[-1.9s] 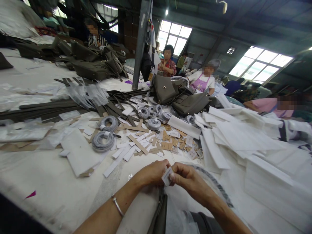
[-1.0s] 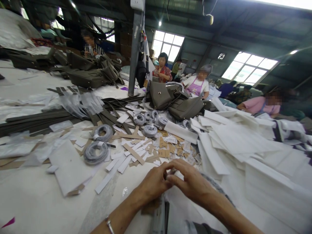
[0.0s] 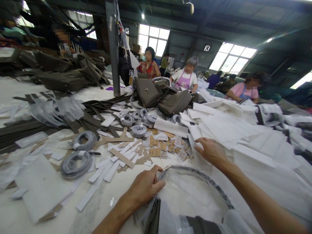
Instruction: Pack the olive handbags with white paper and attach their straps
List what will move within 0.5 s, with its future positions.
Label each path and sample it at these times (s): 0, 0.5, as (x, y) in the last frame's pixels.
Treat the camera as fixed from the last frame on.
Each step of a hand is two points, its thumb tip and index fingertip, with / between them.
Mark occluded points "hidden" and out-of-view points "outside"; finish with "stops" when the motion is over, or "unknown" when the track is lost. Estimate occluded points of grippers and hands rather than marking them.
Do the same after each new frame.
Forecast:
olive handbag with white wrapping: (183, 222) (189, 228)

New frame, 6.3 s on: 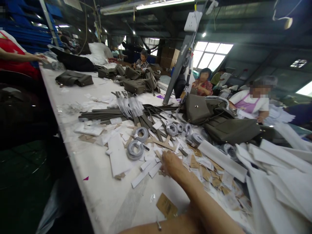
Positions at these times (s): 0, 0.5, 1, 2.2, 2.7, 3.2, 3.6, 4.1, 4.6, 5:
white and brown paper strip: hidden (157, 158) (174, 163) outside outside outside outside outside (221, 219) (221, 214)
right hand: (165, 168)/(164, 159) (161, 163)/(157, 160) (181, 165)/(175, 162) outside outside/(229, 232) outside (234, 233)/(221, 226) outside/(223, 225) (228, 225)/(227, 228) (224, 223)/(219, 210)

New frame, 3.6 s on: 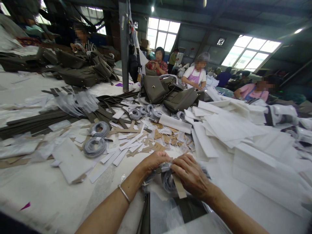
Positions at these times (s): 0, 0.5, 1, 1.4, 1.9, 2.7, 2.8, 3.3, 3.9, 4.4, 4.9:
white and brown paper strip: (177, 182) (175, 173) (172, 165) (171, 162) (174, 170) (177, 171) (177, 172) (177, 170) (174, 167) stops
left hand: (172, 160)/(169, 162) (168, 153)/(168, 156) (170, 154)/(170, 157) (171, 156)/(171, 160) (173, 166)/(170, 162) (177, 168)/(171, 164) (177, 168)/(171, 164) (173, 170)/(172, 165) (173, 168)/(171, 163) (172, 167)/(171, 164) (174, 165)/(171, 164)
right hand: (177, 169)/(170, 170) (179, 172)/(171, 168) (175, 166)/(174, 169) (172, 166)/(171, 160) (172, 163)/(174, 162) (173, 162)/(173, 163) (173, 163)/(173, 163) (176, 161)/(174, 163) (177, 164)/(174, 166) (174, 173)/(174, 168) (175, 170)/(177, 170)

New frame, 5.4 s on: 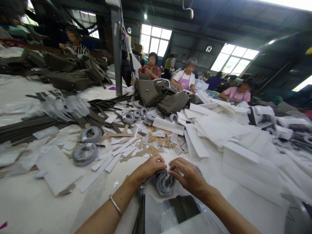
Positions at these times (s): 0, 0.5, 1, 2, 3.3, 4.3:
olive handbag with white wrapping: (174, 213) (176, 211) (180, 211) (198, 210) (190, 233) outside
coiled strap in plastic: (166, 182) (165, 176) (165, 174) (175, 179) (172, 184) (169, 185)
white and brown paper strip: (168, 168) (166, 164) (165, 162) (176, 169) (176, 180) (175, 181)
left hand: (167, 167)/(163, 165) (165, 163)/(162, 162) (165, 161)/(161, 161) (180, 170)/(171, 166) (175, 184)/(172, 175) (171, 188)/(171, 178)
right hand: (170, 171)/(172, 173) (228, 178)/(229, 173) (270, 202)/(273, 191) outside outside (175, 186)/(179, 195)

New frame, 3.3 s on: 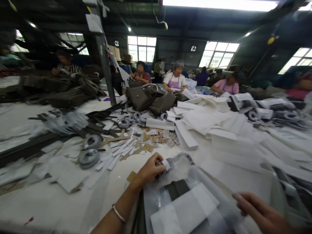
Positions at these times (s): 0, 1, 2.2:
olive handbag with white wrapping: (178, 201) (168, 206) (169, 198)
coiled strap in plastic: (163, 169) (160, 170) (156, 170)
white and brown paper strip: (166, 165) (165, 166) (160, 159)
left hand: (165, 168)/(163, 163) (161, 171)/(161, 164) (157, 161)/(157, 159)
right hand: (223, 195)/(223, 199) (164, 169)/(170, 177) (164, 159)/(157, 151)

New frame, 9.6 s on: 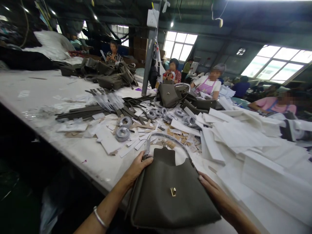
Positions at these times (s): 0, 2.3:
right hand: (201, 176)/(194, 172) (254, 187)/(246, 171)

